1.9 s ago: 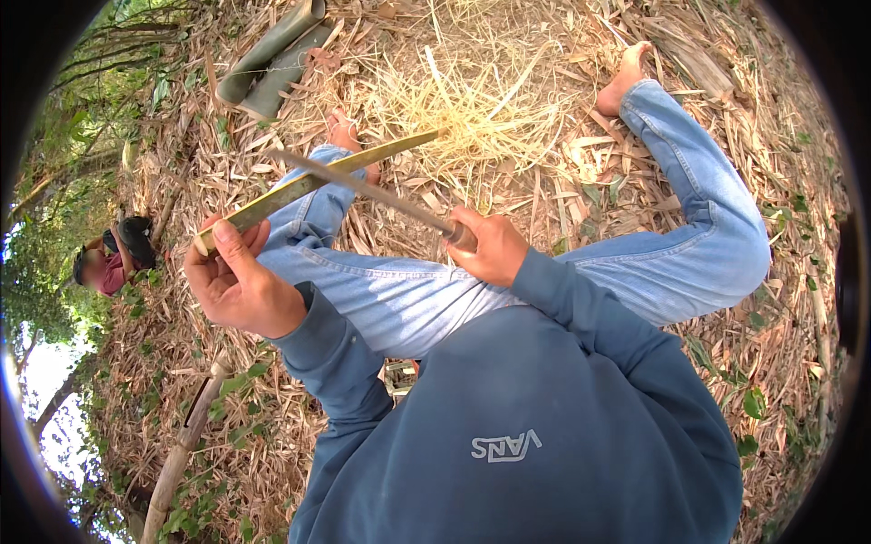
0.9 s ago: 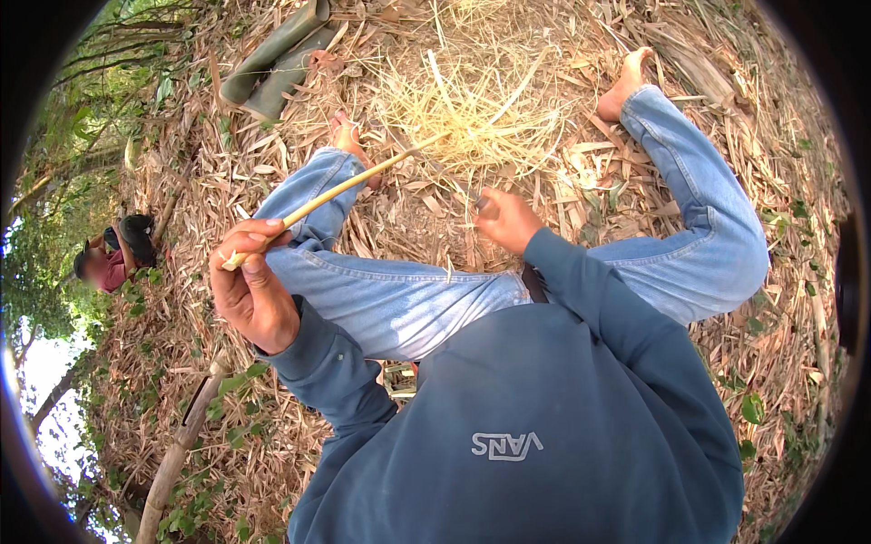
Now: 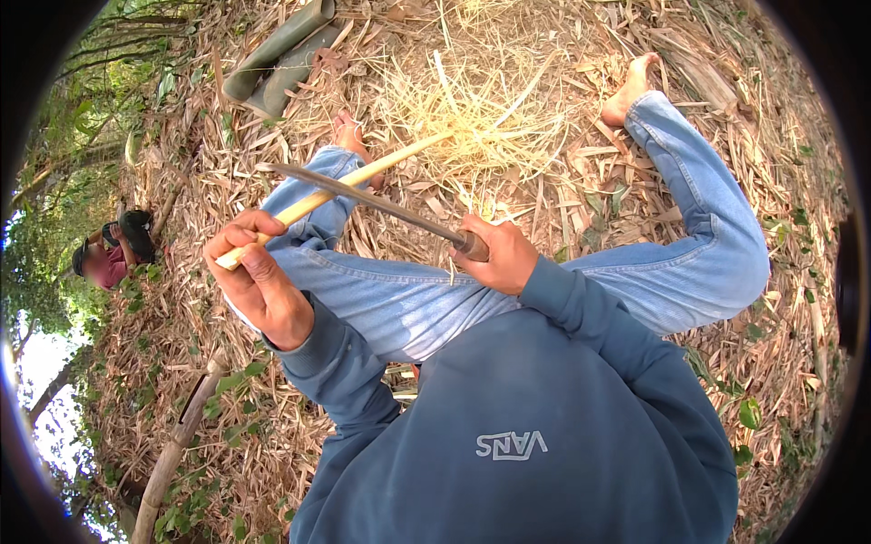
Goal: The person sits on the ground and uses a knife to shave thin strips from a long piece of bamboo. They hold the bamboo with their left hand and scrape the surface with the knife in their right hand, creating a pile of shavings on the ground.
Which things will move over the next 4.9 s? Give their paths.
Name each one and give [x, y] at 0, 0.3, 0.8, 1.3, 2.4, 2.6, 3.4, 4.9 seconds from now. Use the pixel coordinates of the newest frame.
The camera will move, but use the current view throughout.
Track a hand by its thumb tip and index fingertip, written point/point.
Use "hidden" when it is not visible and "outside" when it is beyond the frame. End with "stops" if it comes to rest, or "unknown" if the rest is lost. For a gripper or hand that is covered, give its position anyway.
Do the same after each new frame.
flat bamboo strip: [338, 186] [334, 186] [322, 177] [328, 180] [329, 181] [324, 180] [336, 177] [334, 170]
long knife with wooden handle: [388, 207] [439, 182] [481, 162] [379, 184] [423, 172] [473, 157] [415, 179] [474, 158]
left hand: [248, 247]/[248, 230] [242, 245]/[245, 232] [223, 230]/[220, 212] [242, 234]/[237, 211] [241, 233]/[234, 210] [239, 226]/[233, 203] [246, 236]/[242, 208] [241, 220]/[238, 203]
right hand: [464, 245]/[471, 235] [482, 228]/[487, 223] [498, 214]/[509, 215] [443, 250]/[453, 239] [482, 220]/[485, 209] [498, 207]/[502, 197] [476, 230]/[479, 221] [489, 213]/[499, 209]

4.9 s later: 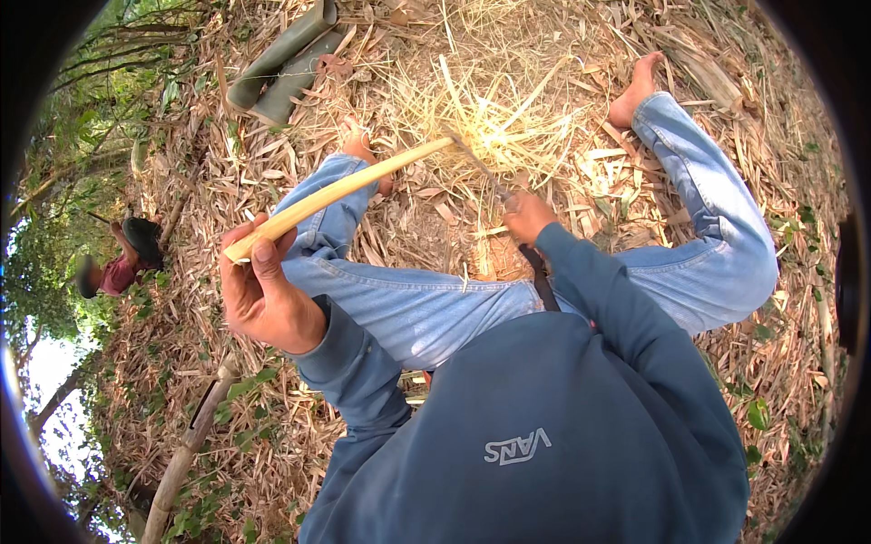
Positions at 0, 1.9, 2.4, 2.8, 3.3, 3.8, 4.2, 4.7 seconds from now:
long knife with wooden handle: [479, 165] [449, 181] [485, 168] [444, 183] [444, 177] [480, 167] [464, 175] [447, 181]
left hand: [251, 242]/[246, 223] [243, 235]/[240, 232] [241, 236]/[238, 235] [240, 239]/[239, 251] [237, 235]/[241, 249] [237, 237]/[239, 252] stops
right hand: [496, 220]/[505, 215] [480, 229]/[483, 218] [502, 210]/[509, 209] [474, 237]/[478, 226] [489, 218]/[491, 209] [498, 214]/[502, 210] [484, 222]/[485, 215] [485, 222]/[486, 213]

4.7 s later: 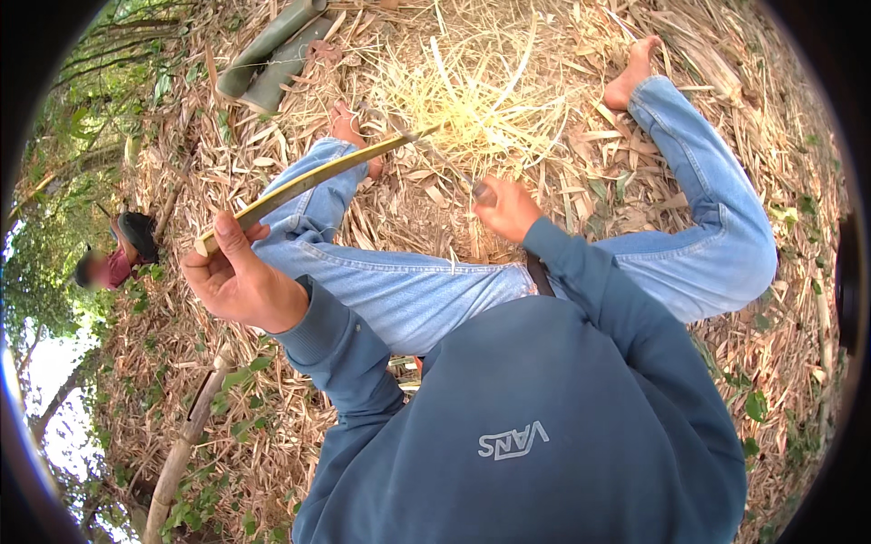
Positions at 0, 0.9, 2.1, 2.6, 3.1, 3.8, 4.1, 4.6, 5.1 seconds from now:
long knife with wooden handle: [441, 160] [370, 163] [374, 189] [382, 192] [359, 168] [380, 162] [416, 146] [441, 151] [388, 187]
left hand: [217, 212]/[223, 236] [240, 241]/[219, 211] [246, 254]/[235, 240] [243, 257]/[231, 241] [248, 257]/[233, 241] [239, 254]/[229, 242] [238, 255]/[229, 240] [229, 255]/[228, 223] [238, 261]/[242, 233]
right hand: [479, 203]/[481, 194] [437, 245]/[448, 228] [428, 237]/[437, 226] [455, 243]/[460, 233] [424, 226]/[435, 218] [444, 216]/[452, 209] [465, 199]/[471, 192] [472, 201]/[479, 200] [458, 228]/[465, 223]

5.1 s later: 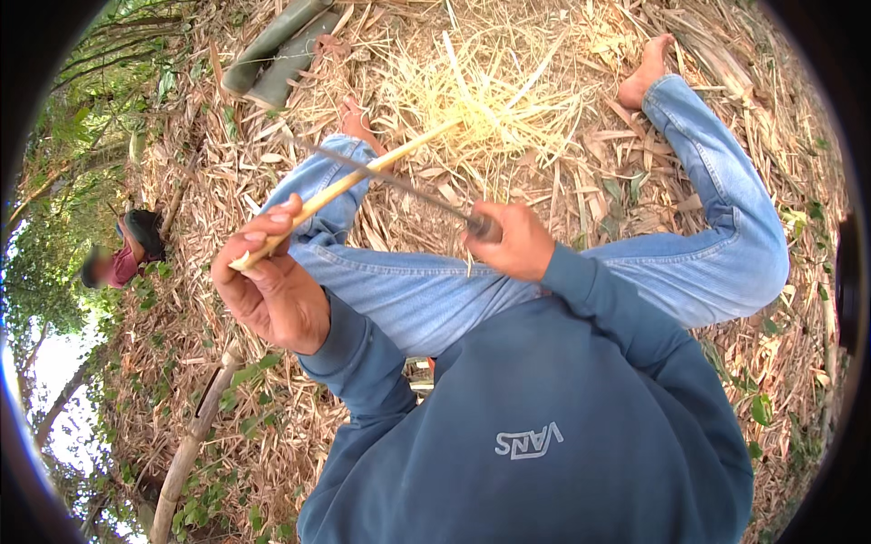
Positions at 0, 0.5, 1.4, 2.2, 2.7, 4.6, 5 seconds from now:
flat bamboo strip: [348, 181] [344, 176] [336, 171] [335, 171] [334, 179] [332, 175] [338, 167]
long knife with wooden handle: [401, 186] [456, 151] [493, 146] [493, 146] [463, 161] [471, 157] [495, 144]
left hand: [249, 270]/[253, 240] [238, 257]/[239, 224] [229, 236]/[223, 216] [235, 230]/[219, 232] [234, 232]/[222, 234] [227, 227]/[216, 227] [225, 226]/[214, 224]
right hand: [473, 230]/[480, 223] [485, 202]/[492, 198] [509, 187]/[516, 186] [507, 193]/[513, 194] [498, 202]/[506, 200] [496, 197]/[499, 195] [510, 189]/[515, 190]

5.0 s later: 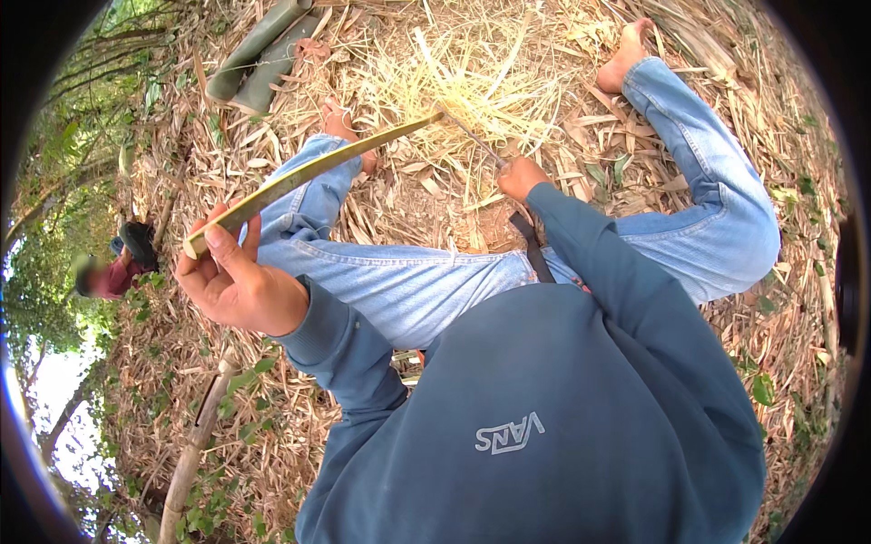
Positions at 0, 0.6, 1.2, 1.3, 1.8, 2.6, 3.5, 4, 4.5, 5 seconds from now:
long knife with wooden handle: [474, 137] [465, 133] [466, 139] [461, 143] [413, 149] [451, 140] stops
left hand: [210, 230]/[200, 230] [211, 236]/[200, 218] [213, 232]/[211, 214] [210, 233]/[209, 216] [215, 225]/[199, 219] [219, 227]/[199, 210] [217, 225]/[183, 205] [218, 231]/[202, 215] [219, 227]/[208, 209] [215, 229]/[205, 209]
right hand: [491, 180]/[497, 181] [497, 179]/[502, 184] [489, 181]/[493, 180] [490, 180]/[494, 181] [465, 197]/[471, 187] [475, 184]/[481, 180] [473, 185]/[480, 184] [476, 187]/[483, 183] [472, 188]/[480, 193] [473, 188]/[480, 184]

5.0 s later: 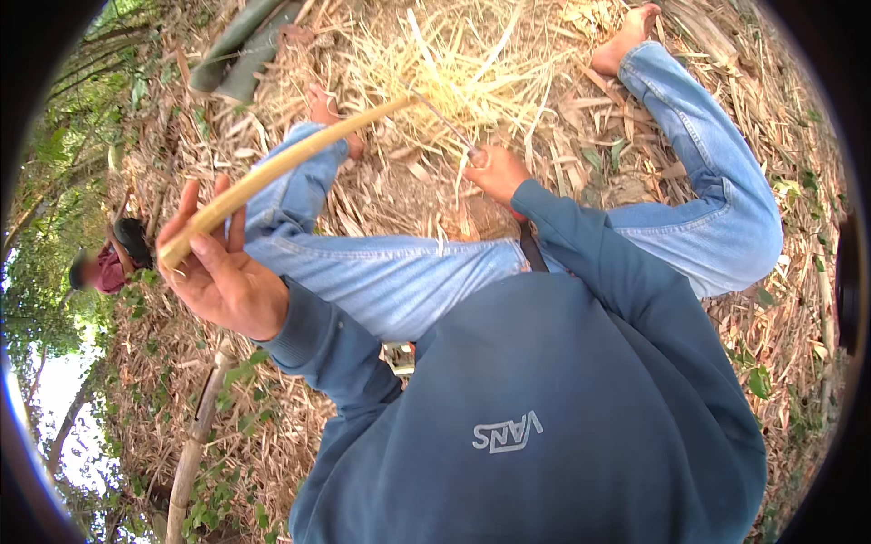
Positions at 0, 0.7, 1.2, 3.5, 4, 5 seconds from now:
flat bamboo strip: [286, 160] [292, 162] [287, 166] [270, 164] [261, 192] [265, 178]
long knife with wooden handle: [449, 126] [453, 116] [448, 121] [448, 125] [484, 103] [443, 137]
left hand: [189, 231]/[179, 209] [191, 229]/[183, 202] [187, 227]/[175, 203] [183, 227]/[179, 204] [117, 345]/[115, 312] [142, 234]/[137, 247]
right hand: [466, 172]/[474, 167] [473, 163]/[480, 164] [473, 160]/[483, 159] [477, 167]/[483, 170] [496, 146]/[504, 141] [481, 181]/[492, 183]

